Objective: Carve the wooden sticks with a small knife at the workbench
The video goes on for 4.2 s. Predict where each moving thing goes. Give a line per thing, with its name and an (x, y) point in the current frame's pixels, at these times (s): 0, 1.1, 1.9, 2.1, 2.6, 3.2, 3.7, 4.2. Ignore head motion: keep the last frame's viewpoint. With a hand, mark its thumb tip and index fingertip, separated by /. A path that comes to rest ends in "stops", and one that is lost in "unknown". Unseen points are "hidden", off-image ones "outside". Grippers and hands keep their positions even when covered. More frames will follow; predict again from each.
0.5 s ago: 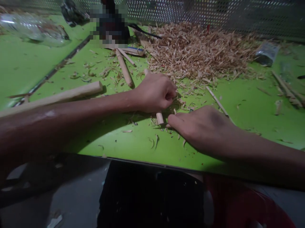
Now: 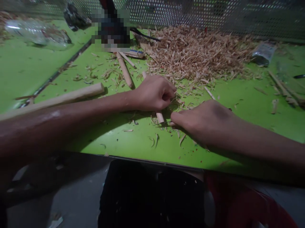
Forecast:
small carving knife: hidden (172, 123) (171, 124) (175, 122) (170, 123) (165, 125) stops

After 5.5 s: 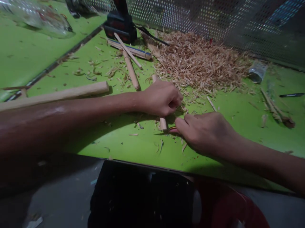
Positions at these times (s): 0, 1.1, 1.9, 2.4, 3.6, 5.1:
short thick wooden stick: (160, 104) (159, 103) (157, 104) (155, 103) (154, 104) (138, 86)
small carving knife: (172, 130) (169, 132) (170, 131) (172, 132) (164, 130) (199, 88)
left hand: (167, 107)/(164, 108) (169, 106)/(165, 108) (166, 107)/(162, 109) (165, 108)/(160, 108) (179, 109)/(165, 112) (171, 63)/(146, 86)
right hand: (175, 125)/(186, 130) (177, 126)/(182, 132) (178, 127)/(183, 133) (176, 127)/(185, 133) (171, 126)/(176, 128) (196, 92)/(197, 86)

